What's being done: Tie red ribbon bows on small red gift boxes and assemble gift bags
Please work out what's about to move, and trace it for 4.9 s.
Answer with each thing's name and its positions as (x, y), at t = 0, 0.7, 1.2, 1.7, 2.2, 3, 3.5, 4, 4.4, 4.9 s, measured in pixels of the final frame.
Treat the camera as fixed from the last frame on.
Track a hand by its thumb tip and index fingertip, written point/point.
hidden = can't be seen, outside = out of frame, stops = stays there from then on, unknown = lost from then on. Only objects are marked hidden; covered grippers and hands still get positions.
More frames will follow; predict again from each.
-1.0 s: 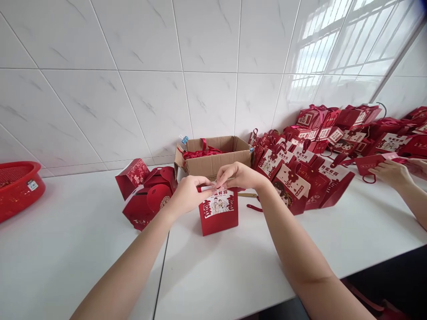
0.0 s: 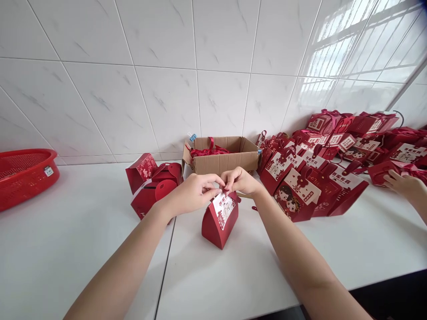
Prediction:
red gift bag with white couple illustration: (220, 220) (219, 224) (221, 206) (222, 203) (222, 203) (222, 203) (221, 201) (219, 198) (218, 199) (214, 209)
red handle strap: (234, 196) (232, 200) (232, 189) (236, 192) (235, 190) (235, 190) (235, 195) (210, 183) (202, 179) (195, 170)
left hand: (221, 189)/(225, 190) (225, 187)/(224, 193) (225, 183)/(221, 183) (222, 185)/(219, 187) (222, 185)/(218, 187) (221, 186)/(218, 188) (226, 186)/(214, 180) (208, 189)/(199, 189) (193, 181)/(187, 186) (181, 155)/(175, 157)
right hand: (227, 195)/(227, 190) (226, 198)/(226, 195) (224, 183)/(226, 181) (229, 188)/(228, 184) (225, 187)/(224, 183) (224, 185)/(224, 176) (215, 180)/(227, 181) (217, 179)/(226, 181) (217, 181)/(225, 182) (215, 191)/(225, 191)

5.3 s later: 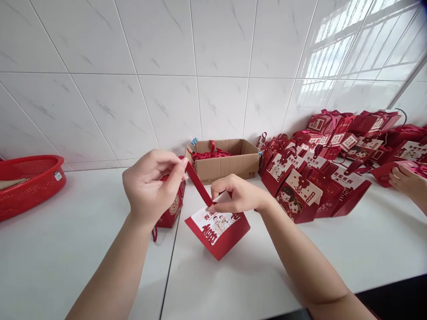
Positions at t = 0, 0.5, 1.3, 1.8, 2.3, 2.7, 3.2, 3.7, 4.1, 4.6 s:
red gift bag with white couple illustration: (218, 227) (226, 216) (223, 219) (223, 218) (220, 215) (217, 212) (230, 217) (237, 191) stops
red handle strap: (198, 183) (205, 179) (226, 185) (228, 190) (222, 204) (222, 213) (226, 213) (223, 214) (222, 223) (220, 219)
left hand: (185, 161)/(179, 166) (189, 162)/(188, 155) (222, 194)/(225, 191) (224, 199)/(228, 200) (226, 207)/(233, 198) (226, 209)/(235, 206) (220, 210)/(236, 204) (213, 199)/(232, 197) (209, 200)/(236, 204) (208, 197)/(235, 201)
right hand: (212, 211)/(225, 207) (220, 206)/(234, 204) (230, 207)/(237, 207) (231, 211)/(235, 210) (234, 208)/(235, 216) (238, 211)/(239, 222) (235, 203)/(240, 207) (229, 202)/(231, 191) (229, 201)/(226, 193) (228, 198)/(235, 199)

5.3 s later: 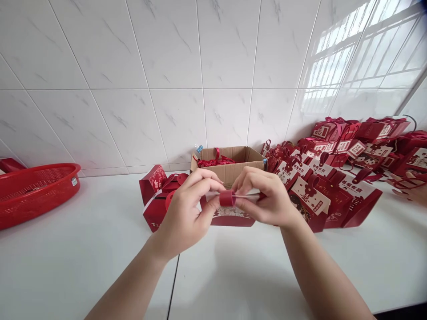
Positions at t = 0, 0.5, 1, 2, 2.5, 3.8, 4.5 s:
red gift bag with white couple illustration: (230, 211) (223, 216) (225, 215) (225, 207) (225, 206) (227, 206) (229, 207)
red handle strap: (227, 198) (219, 186) (224, 182) (224, 179) (225, 180) (227, 179) (229, 180)
left hand: (218, 193)/(225, 196) (218, 181)/(219, 182) (224, 183)/(222, 176) (224, 193)/(223, 189) (224, 188)/(225, 188) (229, 193)/(226, 185) (229, 193)/(228, 190)
right hand: (231, 200)/(244, 202) (220, 198)/(223, 190) (223, 193)/(227, 194) (230, 180)/(229, 179) (230, 189)/(229, 193) (227, 184)/(228, 186) (228, 182)/(232, 187)

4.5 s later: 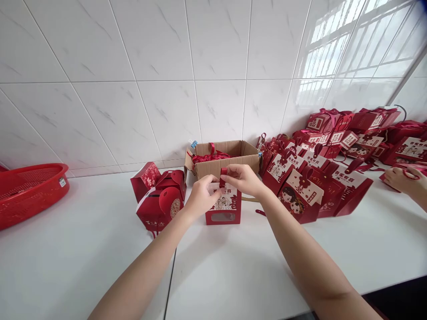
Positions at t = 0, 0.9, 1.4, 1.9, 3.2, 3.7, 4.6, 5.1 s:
red gift bag with white couple illustration: (223, 203) (224, 204) (224, 204) (227, 201) outside (388, 213) (379, 218) (379, 218)
red handle strap: (223, 175) (223, 176) (223, 175) (227, 175) outside (416, 185) (407, 193) (407, 193)
left hand: (224, 188)/(222, 186) (223, 189)/(219, 178) (225, 190)/(220, 177) (228, 198)/(208, 178) (233, 208)/(224, 187) (233, 207)/(223, 185) (233, 214)/(232, 203) (169, 161)/(170, 163)
right hand: (222, 178)/(226, 182) (219, 184)/(224, 186) (219, 186)/(223, 187) (228, 191)/(227, 180) (412, 267)/outside (366, 224)/(407, 229) (236, 200)/(235, 192) (238, 203)/(237, 195)

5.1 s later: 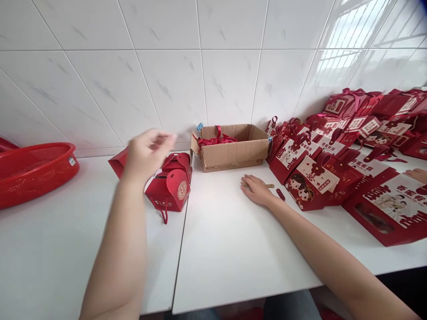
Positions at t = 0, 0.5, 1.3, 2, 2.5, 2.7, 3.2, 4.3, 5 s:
red floral gift bag with gold lettering: (152, 161) (152, 161) (153, 160) (153, 159) (153, 158) (148, 157) (209, 162) (241, 186) (248, 195)
tan handle strap: (264, 186) (264, 186) (264, 186) (257, 178) (249, 175) (252, 175) (262, 174) (251, 194) (243, 196)
left hand: (174, 141)/(175, 143) (158, 157)/(150, 164) (148, 155)/(141, 157) (149, 151)/(145, 151) (150, 161)/(153, 155) (139, 156)/(142, 145) (190, 146)/(196, 139) (232, 170)/(234, 169) (246, 180)/(247, 180)
right hand: (243, 187)/(242, 180) (247, 185)/(245, 180) (275, 183)/(274, 183) (267, 187)/(268, 186) (254, 178)/(252, 178) (253, 175)/(252, 176) (255, 171)/(254, 170) (250, 177)/(247, 175) (253, 185)/(253, 181)

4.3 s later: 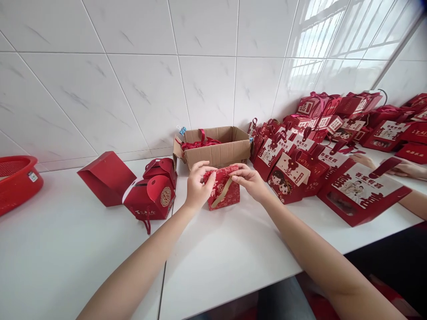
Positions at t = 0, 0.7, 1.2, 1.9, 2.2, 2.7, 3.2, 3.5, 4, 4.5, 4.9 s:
red floral gift bag with gold lettering: (223, 188) (231, 195) (231, 196) (235, 197) (237, 193) (236, 193) (236, 192) (231, 207) (228, 222) (232, 203) (236, 189)
tan handle strap: (222, 193) (226, 191) (229, 186) (232, 185) (234, 186) (231, 186) (226, 193) (222, 214) (223, 237) (225, 203) (225, 178)
left hand: (214, 173)/(217, 171) (228, 181)/(230, 181) (229, 182)/(232, 182) (233, 188)/(238, 188) (230, 187)/(234, 183) (230, 186)/(239, 181) (233, 198)/(226, 178) (229, 186)/(237, 185) (230, 197)/(236, 208) (228, 178)/(227, 181) (221, 184)/(209, 197)
right hand: (233, 177)/(229, 176) (236, 186)/(235, 182) (235, 185)/(239, 185) (237, 188)/(241, 179) (235, 188)/(241, 188) (236, 187)/(242, 187) (236, 188)/(241, 187) (235, 197)/(241, 194) (236, 209)/(243, 202) (244, 181)/(249, 181) (245, 170)/(251, 173)

